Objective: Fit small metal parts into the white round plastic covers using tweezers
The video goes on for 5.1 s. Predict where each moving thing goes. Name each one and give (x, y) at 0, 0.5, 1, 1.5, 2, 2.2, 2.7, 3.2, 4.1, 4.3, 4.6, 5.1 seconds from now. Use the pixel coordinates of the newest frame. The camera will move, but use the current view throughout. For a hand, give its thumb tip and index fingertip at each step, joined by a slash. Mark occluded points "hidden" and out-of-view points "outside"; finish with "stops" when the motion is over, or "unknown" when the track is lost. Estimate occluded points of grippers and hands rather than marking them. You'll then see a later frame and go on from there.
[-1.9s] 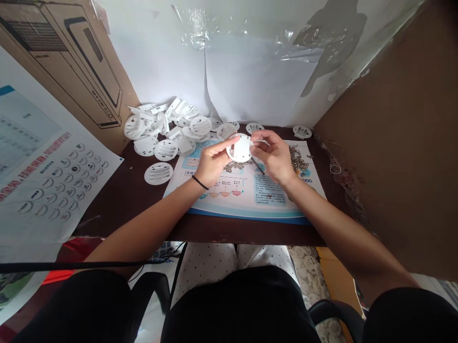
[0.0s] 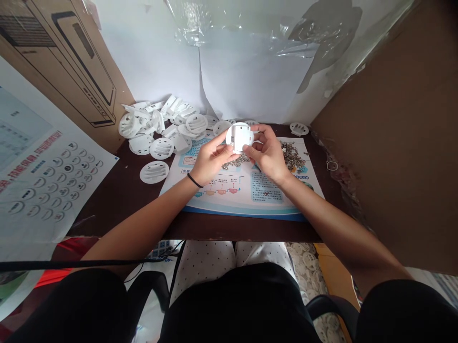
white round plastic cover: (240, 137) (243, 144) (246, 150) (237, 141) (239, 141) (240, 142) (236, 142) (236, 143) (237, 144) (241, 149) (240, 150) (237, 154)
left hand: (236, 147)/(236, 126) (239, 152)/(242, 134) (240, 152)/(242, 148) (223, 132)/(222, 153) (222, 135)/(231, 145) (225, 137)/(233, 140) (221, 131)/(232, 146) (217, 129)/(233, 147) (223, 130)/(232, 155) (229, 133)/(232, 161) (229, 136)/(229, 166) (228, 140)/(227, 168)
right hand: (241, 146)/(249, 131) (250, 135)/(252, 135) (245, 141)/(248, 147) (239, 137)/(242, 152) (243, 142)/(237, 150) (245, 145)/(236, 144) (243, 147)/(235, 148) (241, 144)/(235, 152) (243, 148)/(239, 153) (246, 147)/(243, 154) (247, 146)/(247, 140) (243, 156)/(240, 150)

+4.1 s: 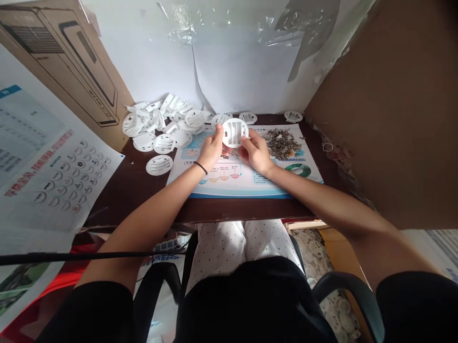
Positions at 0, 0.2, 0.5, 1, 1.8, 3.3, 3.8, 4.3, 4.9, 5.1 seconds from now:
white round plastic cover: (220, 121) (220, 121) (220, 121) (220, 121) (220, 121) (220, 121) (221, 123) (232, 134) (229, 142) (229, 143)
left hand: (221, 120)/(231, 145) (227, 122)/(232, 149) (226, 125)/(229, 154) (226, 130)/(227, 156) (224, 132)/(227, 154) (208, 116)/(226, 143) (235, 128)/(239, 158) (221, 118)/(234, 128) (222, 124)/(240, 130) (217, 119)/(238, 134)
right hand: (241, 134)/(237, 141) (243, 133)/(241, 142) (244, 133)/(244, 128) (242, 140)/(238, 138) (246, 138)/(240, 133) (279, 228)/(287, 237) (222, 124)/(226, 118) (238, 125)/(238, 132) (263, 117)/(262, 125) (276, 134)/(275, 134)

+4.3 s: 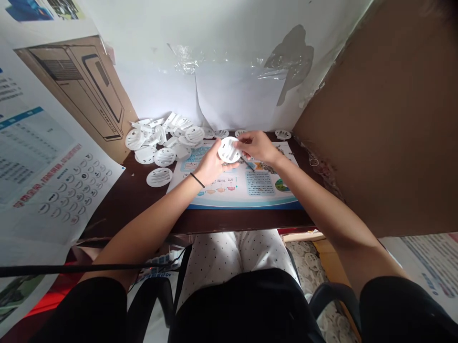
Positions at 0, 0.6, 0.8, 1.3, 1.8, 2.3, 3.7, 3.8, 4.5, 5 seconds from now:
white round plastic cover: (229, 150) (226, 157) (226, 158) (212, 151) (213, 152) (217, 155) (233, 162) stops
left hand: (219, 136)/(231, 144) (220, 141)/(235, 147) (216, 137)/(234, 150) (198, 135)/(218, 143) (199, 138)/(220, 141) (203, 141)/(224, 143) (223, 149)/(242, 155) (224, 148)/(242, 153) (222, 148)/(242, 152) (222, 148)/(241, 157)
right hand: (234, 143)/(234, 148) (256, 135)/(256, 142) (268, 150)/(267, 149) (240, 152)/(237, 153) (233, 154)/(232, 157) (237, 151)/(239, 154) (235, 150)/(234, 153) (235, 151)/(234, 153) (237, 152)/(234, 155) (237, 154)/(234, 158)

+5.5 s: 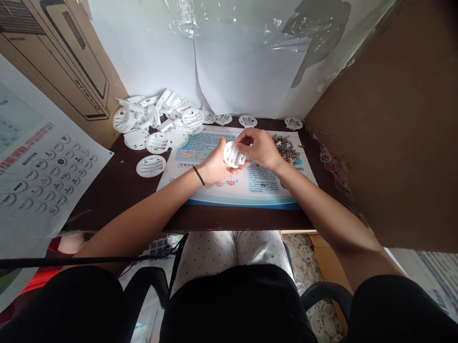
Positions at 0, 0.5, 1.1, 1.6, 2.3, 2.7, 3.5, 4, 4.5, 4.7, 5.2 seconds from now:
left hand: (222, 134)/(246, 148) (223, 135)/(245, 149) (223, 132)/(242, 148) (222, 134)/(240, 149) (220, 133)/(236, 152) (222, 132)/(236, 152) (233, 138)/(245, 155) (234, 140)/(239, 155) (234, 143)/(242, 156) (232, 138)/(242, 155) (227, 133)/(245, 157)

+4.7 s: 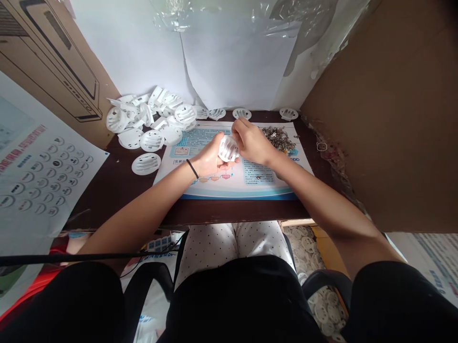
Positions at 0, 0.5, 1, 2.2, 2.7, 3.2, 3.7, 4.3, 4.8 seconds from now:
left hand: (225, 132)/(235, 149) (219, 127)/(238, 150) (222, 125)/(239, 152) (215, 128)/(238, 150) (218, 127)/(240, 154) stops

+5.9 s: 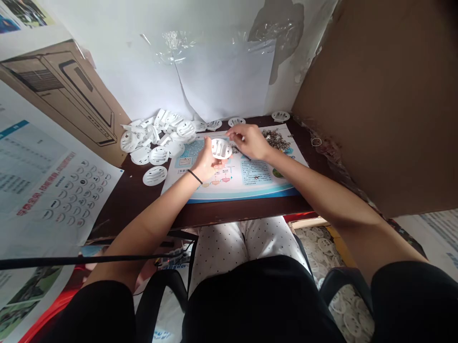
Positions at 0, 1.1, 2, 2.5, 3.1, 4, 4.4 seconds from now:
metal tweezers: (236, 145) (235, 134) (229, 140) (229, 137) (233, 135) (231, 139) (245, 119)
right hand: (234, 137)/(226, 141) (230, 130)/(224, 131) (223, 137)/(226, 145) (222, 133)/(228, 140) (224, 130)/(231, 139) (220, 139)/(227, 147) (238, 116)/(232, 122)

